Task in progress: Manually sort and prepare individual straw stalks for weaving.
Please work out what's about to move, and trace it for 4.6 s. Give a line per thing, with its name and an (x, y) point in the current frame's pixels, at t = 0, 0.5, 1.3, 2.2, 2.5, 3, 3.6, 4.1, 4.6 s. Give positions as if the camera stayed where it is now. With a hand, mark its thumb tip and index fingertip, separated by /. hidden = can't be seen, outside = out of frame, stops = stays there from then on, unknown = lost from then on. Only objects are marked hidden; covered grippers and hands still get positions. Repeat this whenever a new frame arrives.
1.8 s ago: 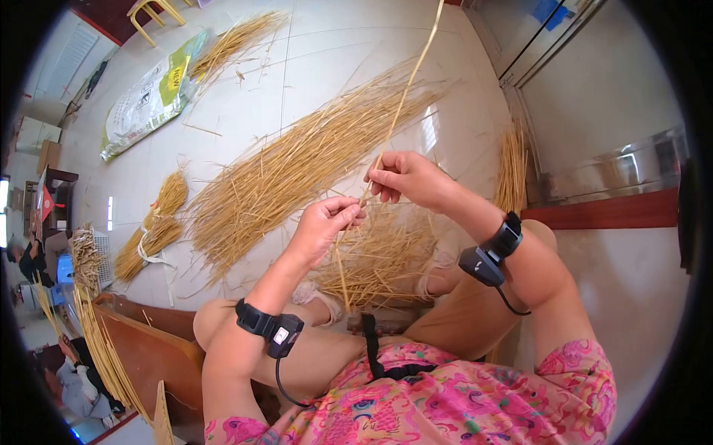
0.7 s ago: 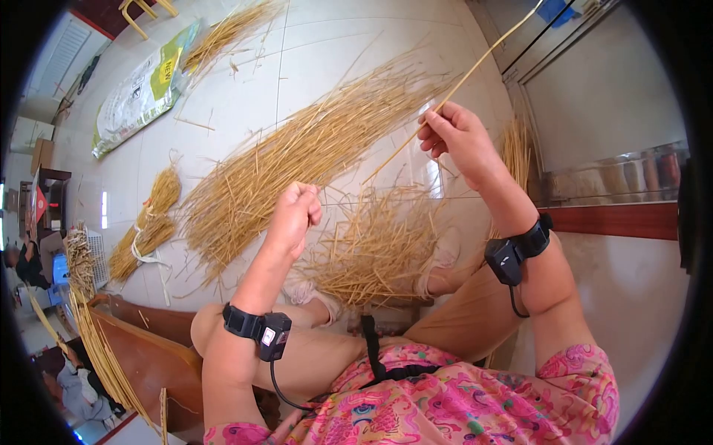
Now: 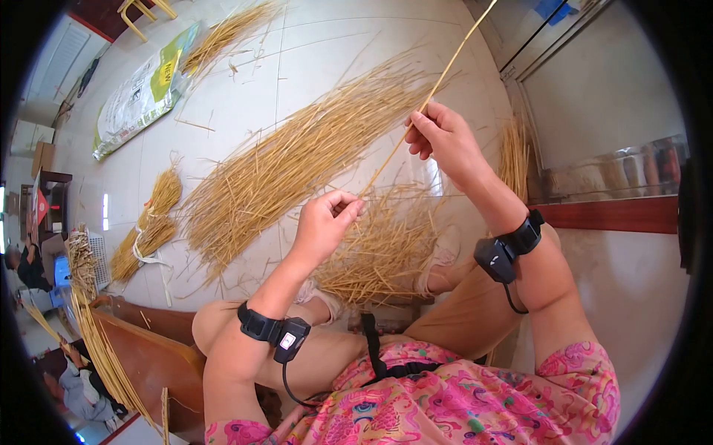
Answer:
long straw stalk: (430, 97) (433, 97) (439, 90) (450, 93) (443, 109) (453, 113) (458, 111) (502, 93) (467, 106)
left hand: (360, 206)/(361, 208) (370, 250)/(380, 238) (326, 219)/(324, 213) (334, 192)/(333, 188) (340, 193)/(339, 194) (313, 180)/(312, 183) (284, 182)/(282, 184) (285, 200)/(282, 197) (339, 205)/(341, 178)
right hand: (415, 115)/(411, 130) (427, 102)/(423, 116) (435, 90)/(429, 100) (391, 134)/(380, 147) (368, 160)/(367, 167) (385, 142)/(383, 149) (400, 128)/(399, 139) (453, 91)/(448, 99) (361, 172)/(360, 173)

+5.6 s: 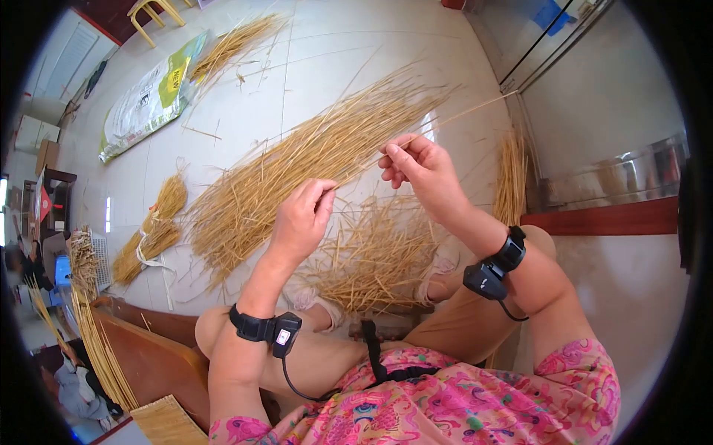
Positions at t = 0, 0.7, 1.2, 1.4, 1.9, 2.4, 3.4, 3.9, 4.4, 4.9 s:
long straw stalk: (429, 126) (442, 126) (441, 104) (461, 95) (431, 96) (247, 116) (566, 116) hidden hidden hidden
left hand: (332, 194)/(333, 189) (334, 167)/(329, 168) (272, 159)/(272, 164) (310, 207)/(311, 199) (279, 182)/(272, 167) (267, 138)/(288, 136) (327, 186)/(319, 173) (319, 209)/(310, 198) (302, 243)/(300, 234) (292, 237)/(290, 231)
right hand: (391, 148)/(386, 152) (412, 133)/(406, 141) (462, 93)/(453, 101) (479, 85)/(470, 92) (505, 72)/(495, 80) (347, 194)/(345, 187) (569, 158)/(569, 172) (517, 311)/(523, 305) (525, 295)/(530, 295) (374, 174)/(373, 174)

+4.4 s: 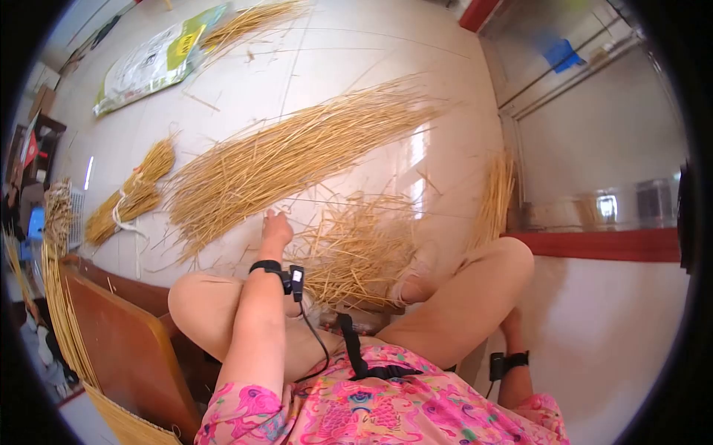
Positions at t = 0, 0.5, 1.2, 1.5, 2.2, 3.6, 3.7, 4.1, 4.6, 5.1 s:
long straw stalk: hidden hidden hidden hidden (282, 136) (369, 119) (390, 121) (424, 130) (417, 126) (427, 118)
left hand: (285, 226)/(283, 217) (276, 219)/(274, 212) (252, 179)/(251, 177) (253, 180)/(254, 181) (236, 182)/(234, 180) (336, 174)/(349, 174) (351, 179)/(362, 182) (345, 178)/(362, 195) (358, 200)/(363, 188) (335, 226)/(342, 184)
right hand: (497, 309)/(501, 310) (383, 159)/(380, 160) (359, 184)/(363, 179) (362, 181)/(368, 176) (385, 170)/(391, 166) (361, 145)/(356, 150) (368, 142)/(364, 152) (429, 118)/(420, 131) (406, 131)/(400, 146) (418, 121)/(411, 135)

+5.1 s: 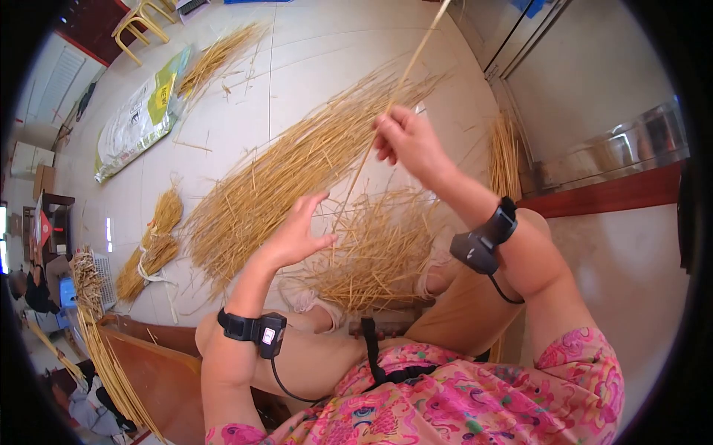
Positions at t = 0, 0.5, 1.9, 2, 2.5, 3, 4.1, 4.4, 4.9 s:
long straw stalk: (388, 111) (401, 80) (416, 110) (419, 125) (419, 141) (402, 142) (438, 119) (461, 95) (426, 93)
left hand: (330, 241)/(328, 198) (328, 207)/(330, 178) (305, 186)/(306, 178) (313, 187)/(314, 180) (288, 170)/(290, 174) (238, 167)/(244, 169) (249, 171)/(253, 171) (278, 201)/(280, 203) (300, 188)/(299, 182)
right hand: (379, 117)/(377, 133) (334, 173)/(333, 181) (347, 151)/(344, 155) (340, 165)/(338, 170) (335, 185)/(332, 187) (354, 153)/(351, 155) (362, 140)/(357, 147) (378, 119)/(371, 126) (354, 138)/(348, 146)

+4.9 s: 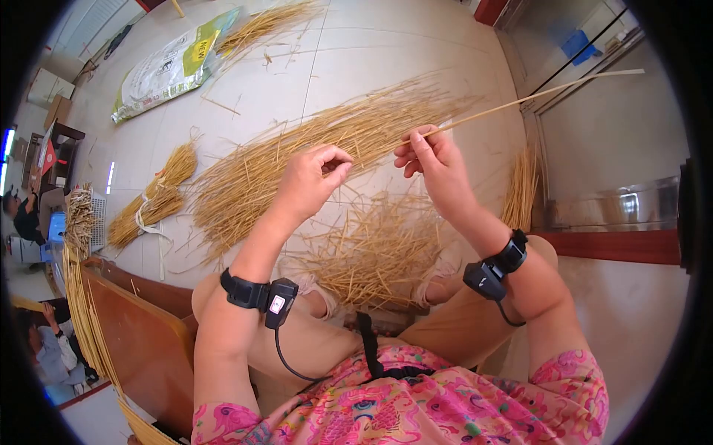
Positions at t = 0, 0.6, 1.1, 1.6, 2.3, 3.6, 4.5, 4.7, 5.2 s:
long straw stalk: (490, 111) (501, 129) (504, 153) (472, 97) (486, 109) (497, 102) (464, 91) (458, 102) (585, 148)
left hand: (349, 168)/(347, 162) (356, 177)/(355, 173) (327, 159)/(327, 158) (365, 185)/(366, 184) (357, 181)/(361, 182) (362, 194)/(359, 180) (368, 186)/(365, 201) (355, 199)/(351, 204) (343, 211)/(343, 200)
right hand: (415, 133)/(406, 140) (383, 167)/(380, 170) (383, 168)/(380, 170) (389, 164)/(387, 164) (381, 174)/(378, 173) (385, 166)/(381, 167) (384, 162)/(383, 173) (428, 117)/(423, 130) (577, 159)/(578, 163)

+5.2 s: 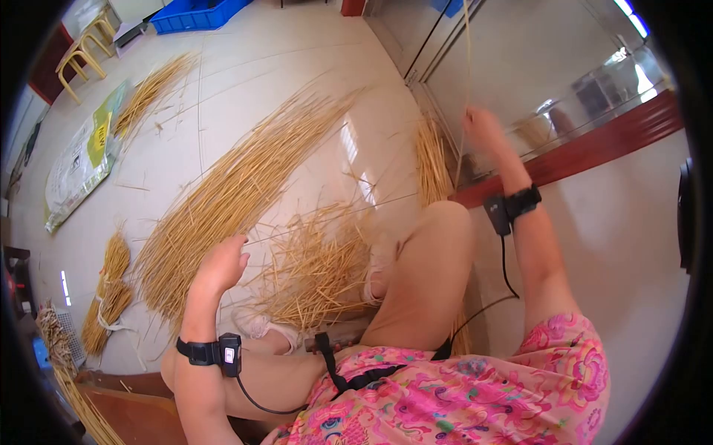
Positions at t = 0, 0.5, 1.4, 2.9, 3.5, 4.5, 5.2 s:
long straw stalk: hidden hidden hidden hidden (192, 209) (283, 155) (300, 148)
left hand: (248, 254)/(246, 243) (250, 261)/(247, 248) (259, 265)/(255, 257) (226, 229)/(224, 228) (167, 237)/(165, 233) (238, 212)/(254, 215) (234, 233)/(245, 230)
right hand: (461, 109)/(466, 112) (456, 270)/(457, 267) (462, 260)/(468, 254) (301, 240)/(302, 229) (301, 222)/(305, 211) (281, 144)/(280, 159) (340, 89)/(334, 103)

